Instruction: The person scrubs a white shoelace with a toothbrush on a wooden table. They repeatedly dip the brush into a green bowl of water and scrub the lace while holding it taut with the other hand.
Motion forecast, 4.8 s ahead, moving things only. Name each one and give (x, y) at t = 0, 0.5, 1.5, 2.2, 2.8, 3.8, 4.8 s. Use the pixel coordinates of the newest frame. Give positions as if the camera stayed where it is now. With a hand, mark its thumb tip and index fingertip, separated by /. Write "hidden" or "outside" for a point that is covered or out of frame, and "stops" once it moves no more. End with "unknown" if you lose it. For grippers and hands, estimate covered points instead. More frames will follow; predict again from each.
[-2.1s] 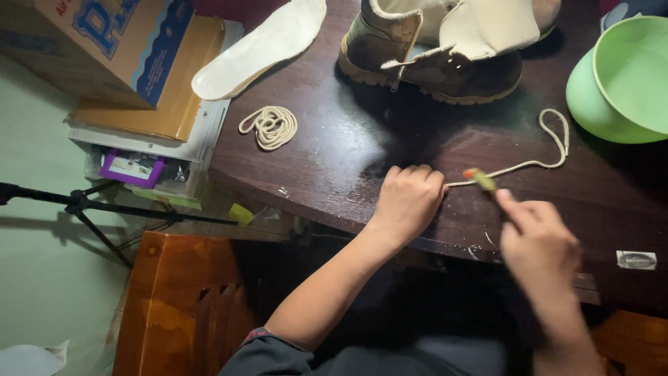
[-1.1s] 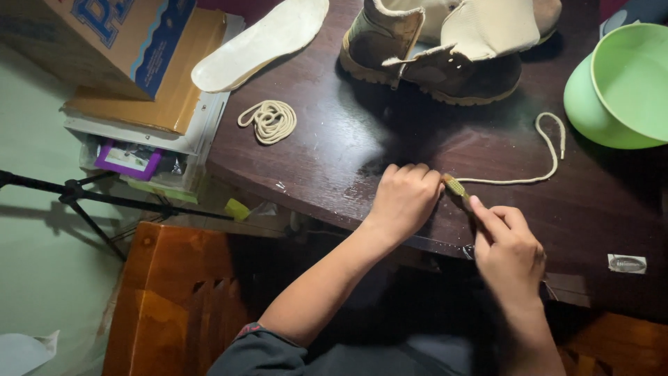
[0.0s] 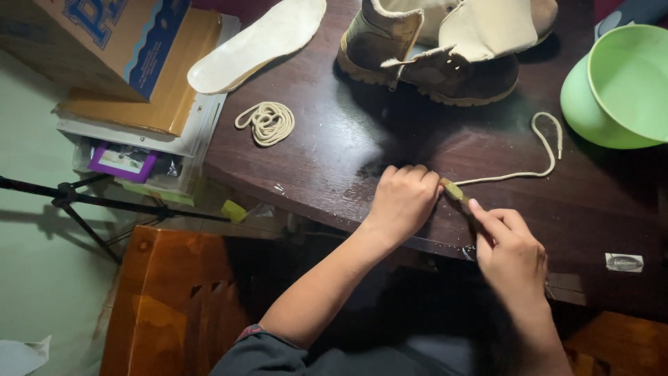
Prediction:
yellow toothbrush: (471, 212) (475, 210) (526, 184) (529, 185) (518, 186) (481, 211) (470, 211)
loose white shoelace: (532, 173) (531, 170) (535, 168) (547, 165) (541, 161) (540, 162) (548, 163)
left hand: (444, 185)/(427, 192) (439, 187)/(426, 192) (439, 188)/(426, 192) (450, 168)/(456, 171) (435, 202)/(422, 204) (445, 194)/(433, 198) (445, 194)/(433, 197)
right hand: (490, 232)/(479, 201) (500, 226)/(486, 197) (534, 207)/(528, 182) (537, 199)/(534, 181) (528, 197)/(522, 180) (496, 228)/(485, 199) (493, 227)/(481, 196)

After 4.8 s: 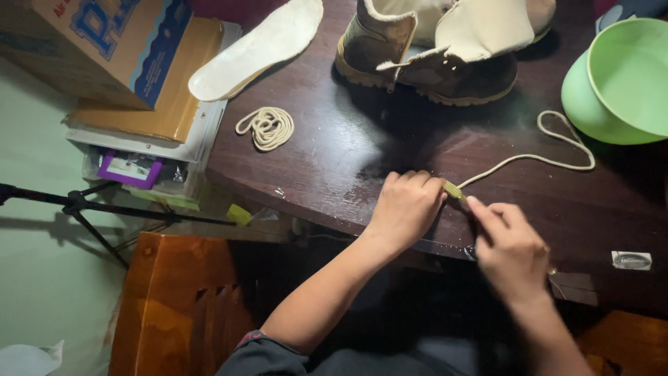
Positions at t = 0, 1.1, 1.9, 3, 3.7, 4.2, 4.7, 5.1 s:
yellow toothbrush: (471, 210) (475, 216) (545, 197) (533, 196) (483, 215) (477, 213) (498, 204) (561, 185)
loose white shoelace: (548, 161) (547, 165) (553, 170) (550, 167) (546, 165) (545, 164) (546, 164) (561, 167)
right hand: (495, 226)/(481, 195) (494, 236)/(482, 205) (548, 216)/(543, 190) (541, 219)/(533, 191) (498, 234)/(487, 202) (499, 234)/(485, 199) (520, 224)/(507, 192) (568, 198)/(565, 177)

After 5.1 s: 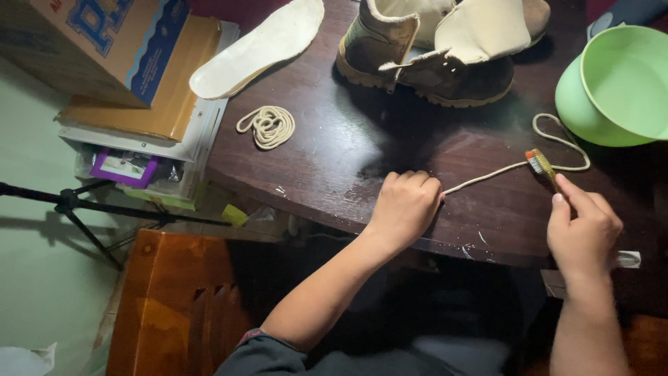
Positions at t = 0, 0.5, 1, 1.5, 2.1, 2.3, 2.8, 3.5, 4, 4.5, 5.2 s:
yellow toothbrush: (556, 186) (539, 186) (529, 184) (486, 205) (519, 189) (512, 196) (520, 194) (522, 194) (529, 192) (514, 193) (558, 191)
loose white shoelace: (557, 168) (562, 161) (548, 129) (540, 127) (537, 126) (538, 128) (540, 130) (536, 129) (536, 131) (536, 133) (527, 141)
left hand: (439, 195)/(429, 199) (480, 159)/(484, 164) (444, 191)/(440, 196) (447, 194)/(439, 192) (445, 196)/(435, 198) stops
right hand: (563, 199)/(560, 178) (548, 198)/(544, 179) (538, 193)/(532, 182) (501, 228)/(488, 195) (527, 212)/(518, 188) (527, 223)/(516, 193) (531, 215)/(523, 191) (531, 204)/(517, 189) (532, 199)/(523, 188) (518, 201)/(510, 189) (558, 194)/(551, 185)

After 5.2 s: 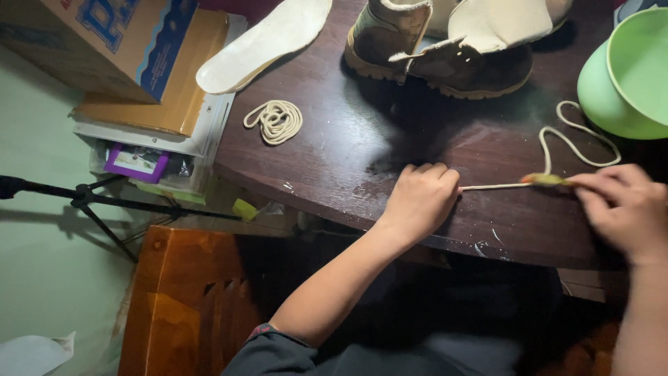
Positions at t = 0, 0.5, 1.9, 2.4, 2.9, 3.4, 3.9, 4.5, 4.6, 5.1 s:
yellow toothbrush: (576, 184) (565, 194) (556, 182) (547, 195) (551, 184) (535, 194) (558, 192) (559, 188) (512, 191) (566, 190)
left hand: (456, 189)/(445, 191) (456, 189)/(443, 191) (452, 187)/(442, 192) (456, 180)/(453, 184) (439, 199)/(426, 202) (465, 182)/(452, 184) (463, 182)/(452, 185) (452, 183)/(449, 185) stops
right hand: (576, 187)/(569, 178) (572, 201)/(562, 187) (564, 195)/(556, 180) (557, 200)/(552, 187) (554, 190)/(551, 177) (537, 199)/(534, 186) (561, 204)/(555, 188) (565, 199)/(558, 185) (527, 199)/(514, 183) (579, 199)/(569, 183)

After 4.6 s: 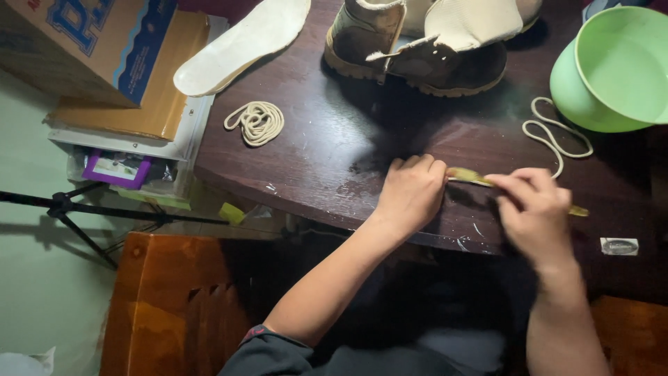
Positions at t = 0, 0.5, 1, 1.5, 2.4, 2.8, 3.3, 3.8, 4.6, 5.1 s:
yellow toothbrush: (496, 186) (547, 183) (587, 195) (577, 202) (498, 190) (579, 192) (591, 204) (564, 207) (601, 200) (575, 210)
loose white shoelace: (527, 131) (527, 133) (528, 134) (528, 133) (527, 137) (526, 139) (528, 140) (528, 141) (526, 160) (527, 159)
right hand: (510, 194)/(497, 178) (559, 192)/(549, 177) (589, 201)/(583, 187) (585, 207)/(577, 191) (515, 207)/(500, 187) (588, 202)/(578, 187) (596, 208)/(591, 195) (572, 213)/(566, 200) (609, 209)/(599, 197) (581, 214)/(576, 201)

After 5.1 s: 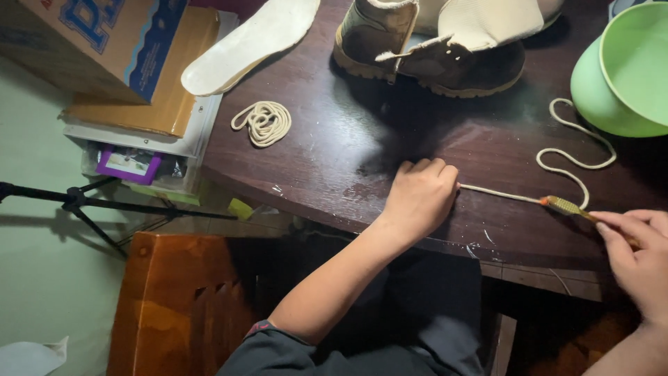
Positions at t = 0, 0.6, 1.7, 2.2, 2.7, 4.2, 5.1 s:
yellow toothbrush: (593, 218) (601, 223) (601, 216) (579, 214) (555, 202) (548, 192) (518, 188)
left hand: (455, 184)/(444, 186) (454, 183)/(445, 185) (454, 183)/(445, 186) (454, 183)/(444, 186) (454, 183)/(444, 185) (439, 197)/(428, 198) (459, 185)/(446, 185)
right hand: (599, 222)/(595, 208) (606, 228)/(598, 215) (606, 223)/(600, 208) (589, 223)/(585, 208) (564, 214)/(557, 199) (550, 197)/(546, 183) (531, 202)/(518, 183)

